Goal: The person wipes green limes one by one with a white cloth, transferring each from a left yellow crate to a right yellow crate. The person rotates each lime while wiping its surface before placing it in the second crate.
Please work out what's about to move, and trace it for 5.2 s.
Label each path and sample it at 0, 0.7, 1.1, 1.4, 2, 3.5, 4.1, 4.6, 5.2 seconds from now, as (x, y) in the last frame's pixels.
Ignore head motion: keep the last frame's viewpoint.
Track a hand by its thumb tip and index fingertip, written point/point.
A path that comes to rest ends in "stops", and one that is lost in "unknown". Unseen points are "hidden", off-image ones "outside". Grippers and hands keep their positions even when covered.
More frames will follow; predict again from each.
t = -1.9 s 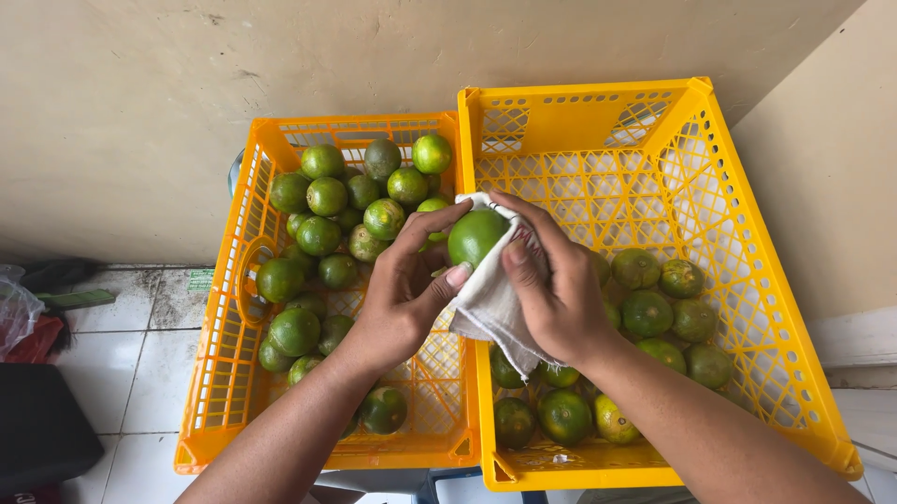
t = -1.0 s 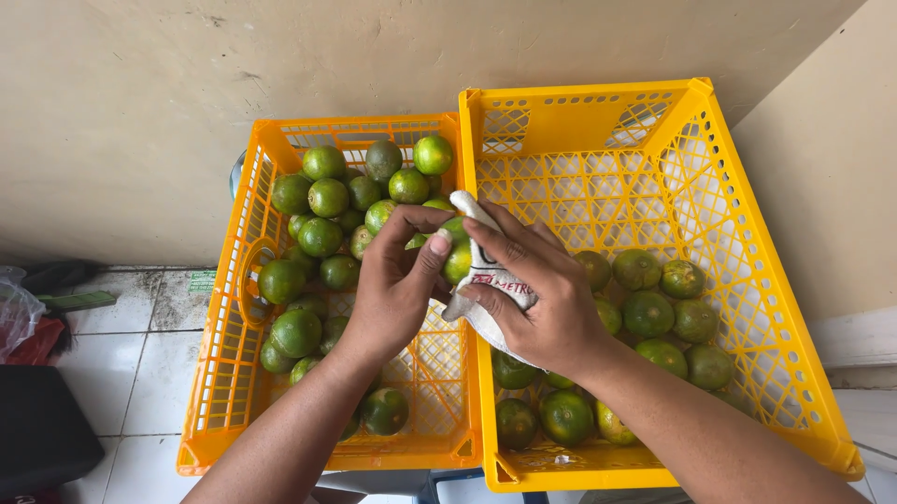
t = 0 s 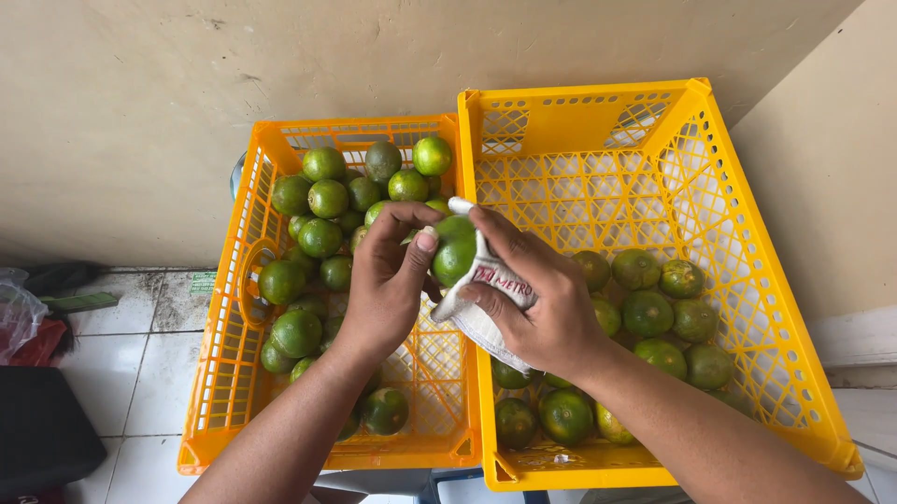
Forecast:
glossy green lime: (455, 249) (459, 244) (476, 239) (458, 241) (460, 239) (472, 243) (472, 239) (459, 245) (455, 246)
left hand: (425, 230)/(439, 213) (441, 235)/(453, 213) (453, 248)/(462, 204) (447, 240)/(458, 203) (446, 245)/(451, 204) (464, 259)/(476, 208) (444, 255)/(459, 208) (468, 255)/(457, 207) (466, 252)/(455, 213)
right hand: (478, 274)/(480, 196) (473, 275)/(473, 204) (499, 254)/(494, 189) (467, 280)/(460, 214) (474, 276)/(477, 196) (490, 270)/(498, 187) (480, 274)/(494, 185) (471, 286)/(478, 197) (458, 288)/(451, 215)

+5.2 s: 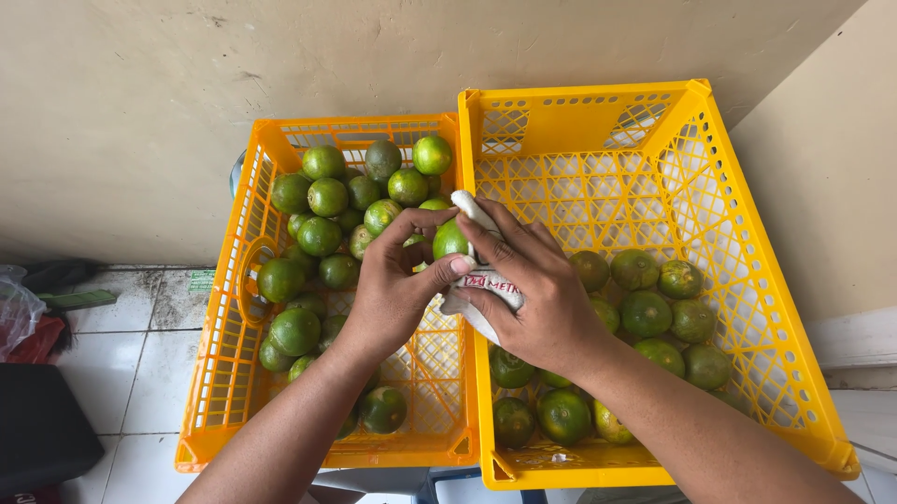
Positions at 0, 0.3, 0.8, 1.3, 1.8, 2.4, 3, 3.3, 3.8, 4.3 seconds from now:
white cloth with printed lettering: (485, 286) (482, 296) (487, 296) (488, 291) (488, 285) (494, 292) (490, 299) (493, 277) (490, 277) (508, 249)
glossy green lime: (454, 245) (456, 236) (459, 237) (458, 235) (456, 243) (470, 240) (470, 236) (450, 228) (458, 241) (401, 198)
left hand: (465, 251)/(454, 212) (442, 238)/(458, 190) (452, 252)/(457, 193) (451, 248)/(456, 200) (447, 251)/(460, 193) (452, 260)/(459, 197) (459, 256)/(459, 196) (406, 217)/(445, 189) (457, 248)/(464, 203) (373, 199)/(376, 172)
right hand: (457, 287)/(450, 214) (476, 271)/(475, 202) (483, 260)/(475, 199) (479, 268)/(483, 199) (457, 286)/(462, 198) (478, 278)/(492, 186) (489, 268)/(513, 179) (482, 276)/(498, 221) (471, 271)/(468, 215) (519, 248)/(531, 182)

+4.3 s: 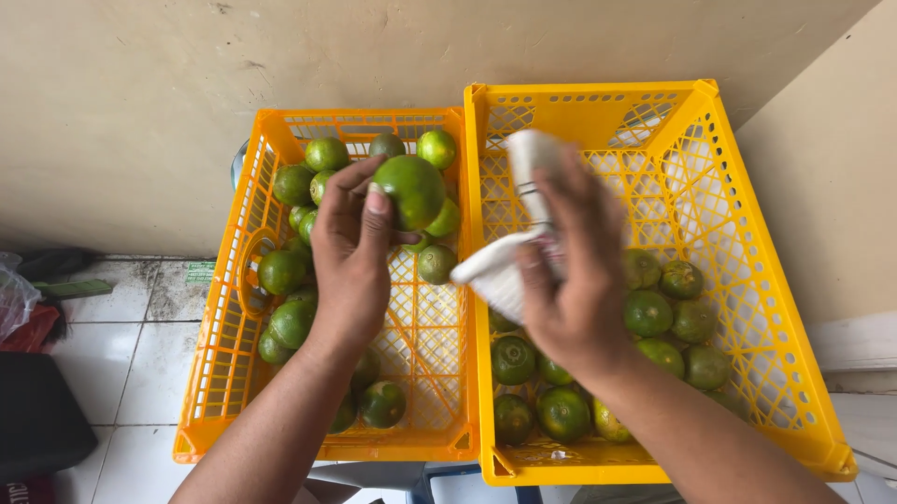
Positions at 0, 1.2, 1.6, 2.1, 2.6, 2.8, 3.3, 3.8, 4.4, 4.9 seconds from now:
white cloth with printed lettering: (516, 245) (499, 303) (495, 304) (499, 302) (477, 291) (474, 294) (474, 319) (464, 291) (485, 215) (477, 255)
glossy green lime: (408, 192) (544, 210) (515, 256) (512, 264) (504, 259) hidden hidden hidden hidden hidden
dull green lime with a pale patch: (437, 265) (437, 265) (437, 265) (437, 265) (437, 265) (437, 265) (437, 261) (429, 245) (459, 225) (446, 226)
left hand: (380, 192)/(382, 165) (520, 299)/(495, 281) (494, 303)/(488, 289) (495, 303)/(489, 287) (450, 229)/(452, 226) (400, 231)/(384, 235) (442, 280)/(424, 251) (435, 266)/(409, 234) (450, 217)/(469, 202) (449, 238)/(465, 198)
right hand: (526, 244)/(540, 178) (543, 219)/(550, 179) (509, 255)/(513, 228) (510, 252)/(512, 238) (517, 222)/(514, 210) (483, 233)/(467, 219) (462, 279)/(448, 245) (460, 284)/(473, 257) (486, 251)/(483, 162) (468, 258)/(459, 193)

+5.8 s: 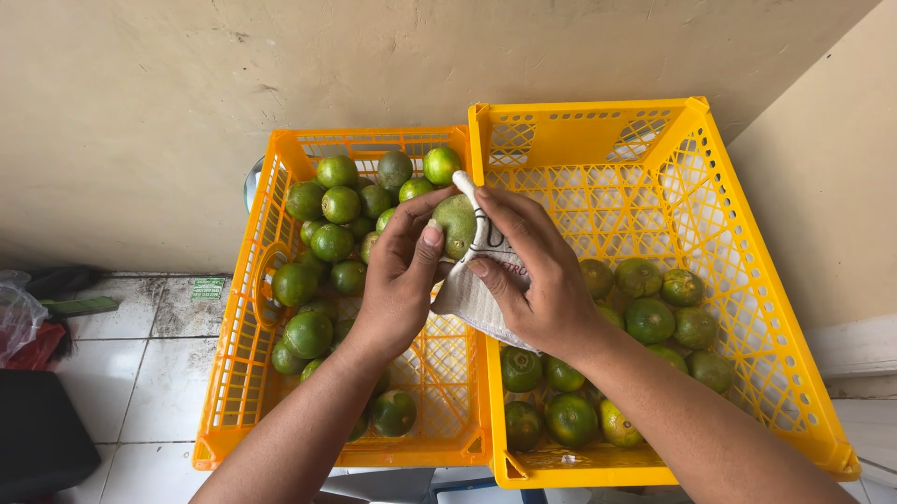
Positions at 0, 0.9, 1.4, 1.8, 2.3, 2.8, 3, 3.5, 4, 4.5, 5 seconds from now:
left hand: (426, 224)/(442, 188) (467, 254)/(465, 200) (455, 241)/(463, 191) (435, 229)/(449, 203) (428, 228)/(441, 204) (449, 237)/(450, 197) (425, 224)/(449, 199) (427, 226)/(444, 205) (433, 229)/(447, 196) (457, 243)/(466, 208) (414, 217)/(440, 195)
right hand: (479, 257)/(475, 189) (494, 256)/(485, 185) (487, 258)/(485, 187) (463, 279)/(457, 216) (480, 263)/(476, 187) (503, 257)/(490, 188) (468, 273)/(463, 206) (471, 268)/(467, 195) (476, 265)/(470, 192) (498, 258)/(495, 187) (497, 247)/(495, 214)

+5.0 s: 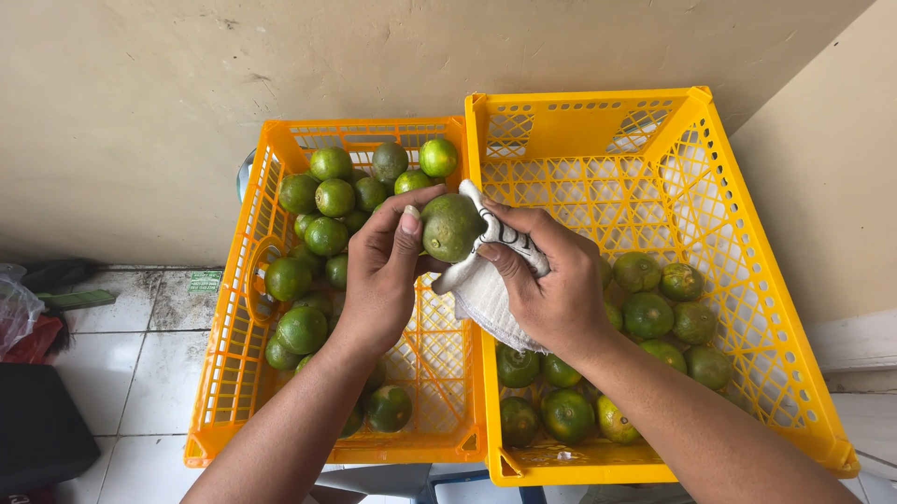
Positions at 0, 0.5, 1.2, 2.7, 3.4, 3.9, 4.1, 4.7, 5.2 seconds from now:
white cloth with printed lettering: (491, 280) (478, 281) (472, 259) (483, 279) (484, 285) (484, 275) (482, 275) (495, 273) (492, 275)
left hand: (408, 211)/(435, 188) (446, 234)/(450, 185) (416, 218)/(439, 203) (456, 237)/(464, 182) (453, 234)/(459, 194) (424, 215)/(454, 194) (426, 215)/(453, 187) (431, 227)/(453, 204) (424, 223)/(464, 224)
right hand: (493, 241)/(491, 208) (474, 256)/(473, 191) (460, 272)/(444, 224) (475, 250)/(474, 184) (487, 244)/(479, 182) (456, 270)/(463, 196) (481, 252)/(467, 211) (483, 249)/(474, 206) (481, 249)/(475, 200)

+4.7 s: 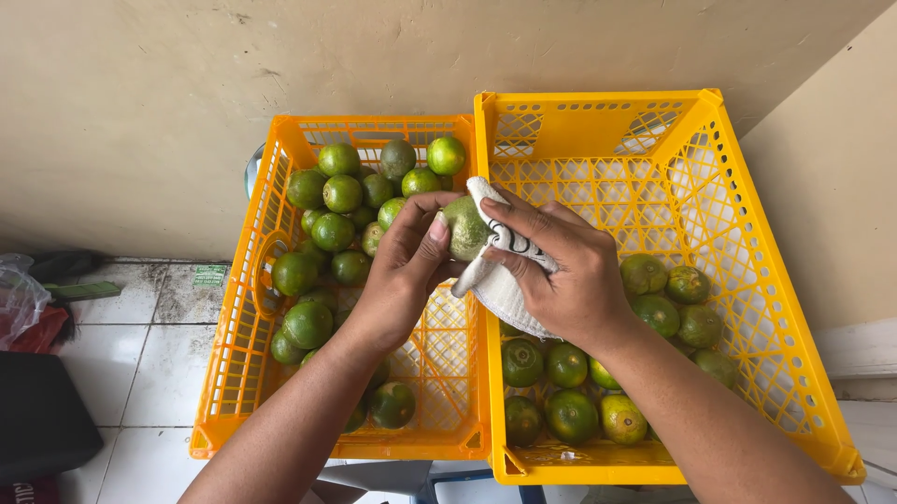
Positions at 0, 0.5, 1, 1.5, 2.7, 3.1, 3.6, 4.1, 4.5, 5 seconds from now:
white cloth with printed lettering: (505, 272) (503, 274) (501, 270) (505, 273) (504, 267) (508, 270) (504, 288) (503, 255) (508, 283) (512, 291)
dull green lime with a pale patch: (465, 228) (470, 239) (464, 237) (470, 229) (468, 225) (475, 224) (484, 229) (461, 225) (474, 218) (476, 226)
left hand: (440, 225)/(463, 202) (433, 221)/(473, 222) (425, 215)/(467, 215) (471, 241)/(469, 201) (467, 242)/(466, 188) (465, 246)/(464, 188) (472, 247)/(477, 192) (457, 231)/(462, 184) (462, 237)/(462, 184) (475, 248)/(478, 198)
right hand: (493, 248)/(485, 204) (492, 247)/(487, 198) (488, 245)/(483, 197) (481, 251)/(479, 190) (495, 243)/(484, 192) (489, 254)/(494, 184) (527, 232)/(495, 180) (478, 263)/(476, 196) (490, 251)/(494, 176) (493, 253)/(488, 186)

